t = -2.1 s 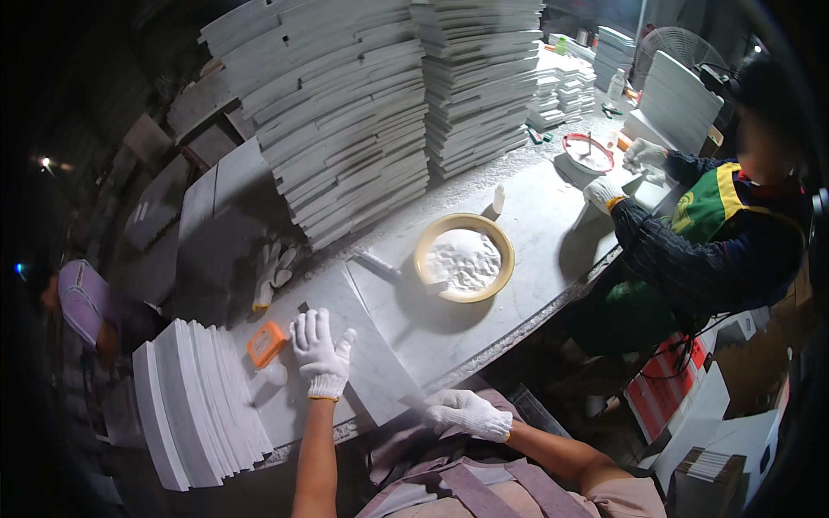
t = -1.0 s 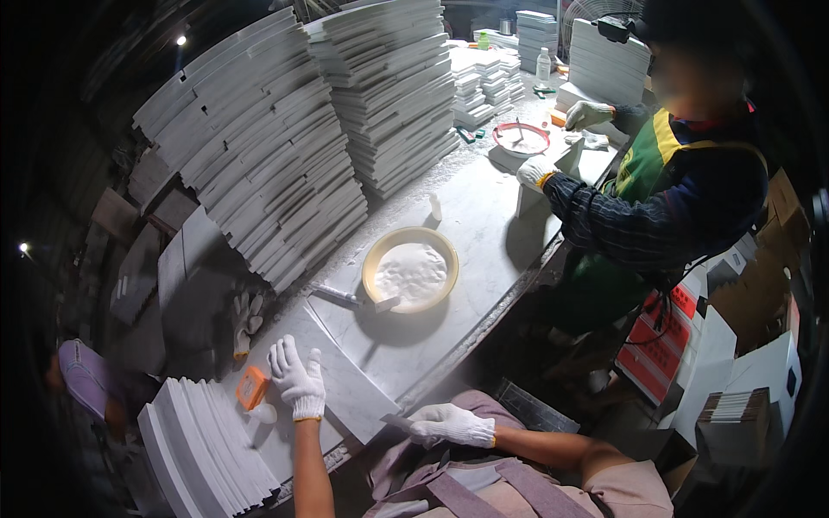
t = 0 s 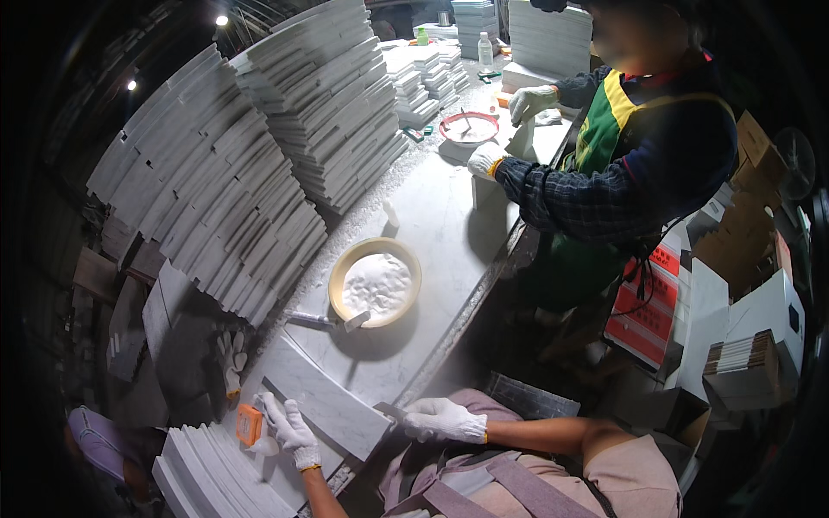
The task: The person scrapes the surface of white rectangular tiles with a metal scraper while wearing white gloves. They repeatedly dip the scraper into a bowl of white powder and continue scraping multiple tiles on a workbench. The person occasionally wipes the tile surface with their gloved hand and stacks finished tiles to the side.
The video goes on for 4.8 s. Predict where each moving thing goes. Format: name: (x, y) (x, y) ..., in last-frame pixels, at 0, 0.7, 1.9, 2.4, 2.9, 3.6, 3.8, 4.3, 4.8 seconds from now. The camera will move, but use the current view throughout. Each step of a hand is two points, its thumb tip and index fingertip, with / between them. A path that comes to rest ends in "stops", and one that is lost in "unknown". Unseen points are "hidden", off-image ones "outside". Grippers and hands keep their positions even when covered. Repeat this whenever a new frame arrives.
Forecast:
flat metal scraper blade: (391, 412) (389, 412) (401, 430) (393, 431) (382, 421) (385, 394) (375, 369) (301, 386) (299, 389)
left hand: (290, 403)/(266, 396) (318, 403)/(284, 395) (334, 407)/(299, 396) (299, 383)/(270, 377) (289, 375)/(271, 365) (308, 384)/(288, 371) (311, 413)/(298, 409) (335, 429)/(316, 421) (340, 427)/(320, 419)
right hand: (405, 422)/(404, 424) (402, 421)/(402, 423) (408, 433)/(413, 433) (405, 433)/(401, 432) (397, 426)/(397, 427) (399, 402)/(395, 400) (390, 387)/(382, 375) (322, 384)/(311, 377) (321, 383)/(304, 382)

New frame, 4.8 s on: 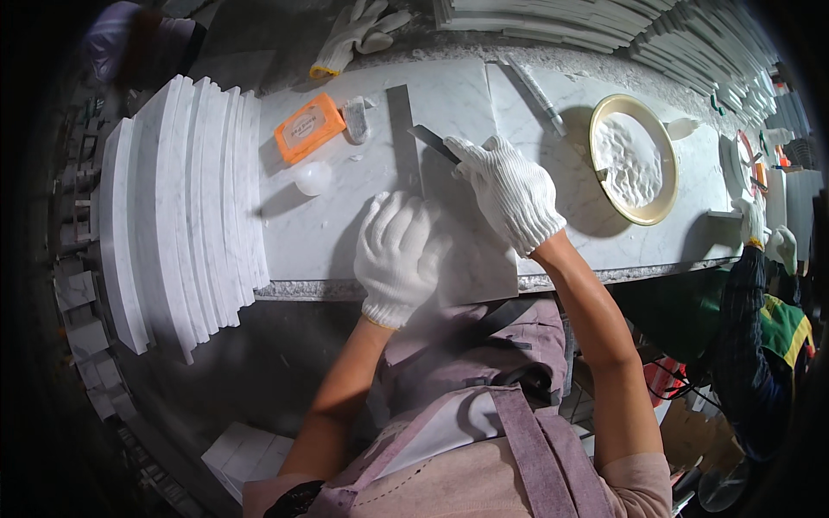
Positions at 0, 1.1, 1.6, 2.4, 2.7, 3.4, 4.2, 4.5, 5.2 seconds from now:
flat metal scraper blade: (438, 145) (423, 168) (430, 139) (518, 224) (527, 206) (544, 207) (496, 256) (530, 243) (555, 267)
left hand: (443, 237)/(429, 206) (442, 235)/(429, 206) (444, 233)/(431, 206) (446, 224)/(433, 194) (440, 167)/(426, 139) (472, 250)/(462, 228) (485, 254)/(479, 252) (459, 228)/(446, 212) (455, 255)/(449, 222)
right hand: (476, 168)/(453, 144) (471, 188)/(448, 158) (465, 172)/(450, 144) (542, 248)/(539, 233) (546, 236)/(534, 220) (564, 239)/(558, 213) (509, 286)/(505, 247) (544, 276)/(535, 258) (552, 288)/(544, 280)

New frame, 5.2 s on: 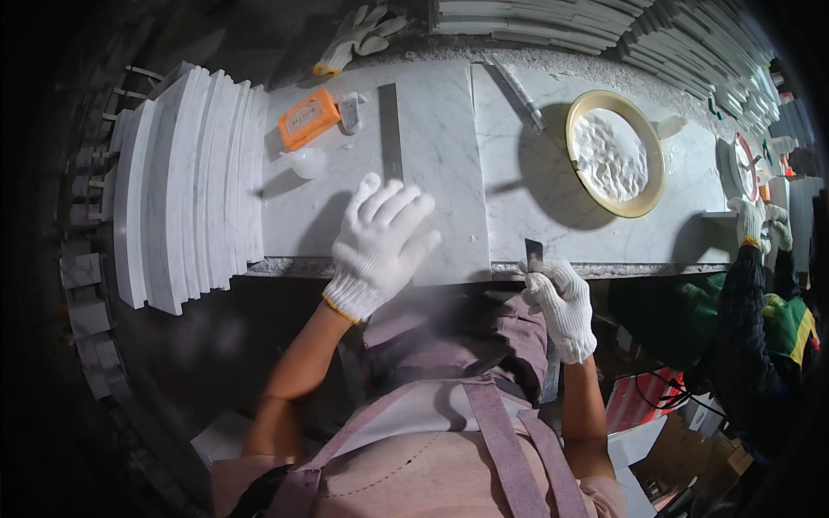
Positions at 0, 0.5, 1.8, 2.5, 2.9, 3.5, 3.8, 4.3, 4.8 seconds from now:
flat metal scraper blade: (535, 258) (486, 179) (423, 136) (536, 291) (554, 351) (583, 254) (576, 251) (566, 253) (544, 253)
left hand: (432, 238)/(427, 206) (436, 212)/(427, 180) (395, 212)/(386, 189) (463, 118)/(450, 78) (501, 384)/(517, 347) (431, 256)/(431, 222) (440, 306)/(441, 283) (438, 175)/(436, 148) (441, 227)/(437, 192)
right hand: (531, 278)/(524, 271) (504, 206)/(503, 169) (459, 156)/(436, 133) (536, 315)/(527, 311) (586, 290)/(570, 283) (571, 276)/(561, 269) (564, 275)/(555, 270) (558, 274)/(547, 270) (544, 264)/(538, 259)

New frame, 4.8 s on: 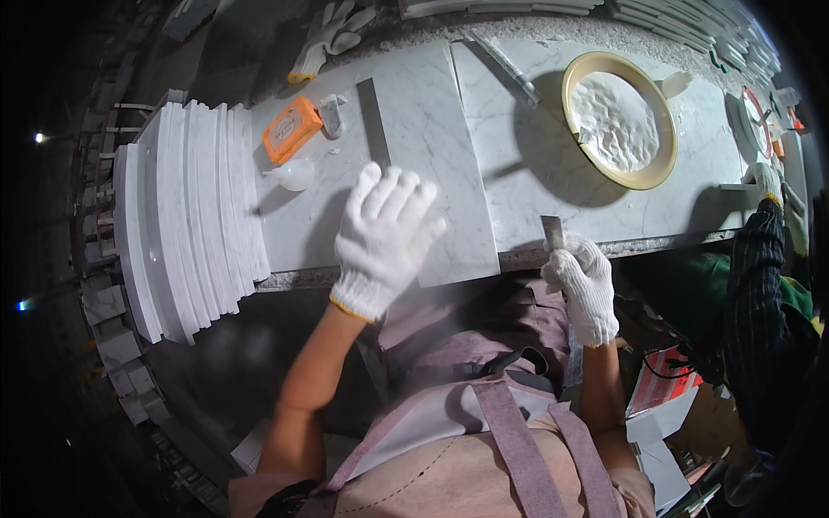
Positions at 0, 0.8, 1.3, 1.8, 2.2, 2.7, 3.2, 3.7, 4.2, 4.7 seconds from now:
flat metal scraper blade: (554, 237) (414, 135) (407, 151) (399, 145) (396, 155) (432, 167) (553, 280) (544, 276) (561, 303) (547, 290)
left hand: (440, 223)/(431, 187) (437, 262)/(430, 240) (437, 261)/(430, 238) (430, 261)/(426, 239) (429, 274)/(421, 251) (386, 267)/(375, 239) (430, 214)/(422, 184) (437, 158)/(426, 132) (449, 296)/(439, 262) (439, 219)/(434, 179)
right hand: (555, 249)/(549, 243) (450, 160)/(432, 137) (448, 165)/(425, 146) (434, 155)/(425, 138) (436, 156)/(412, 140) (445, 181)/(426, 158) (564, 305)/(545, 290) (560, 288)/(545, 280) (569, 327)/(563, 328) (552, 319)/(545, 314)

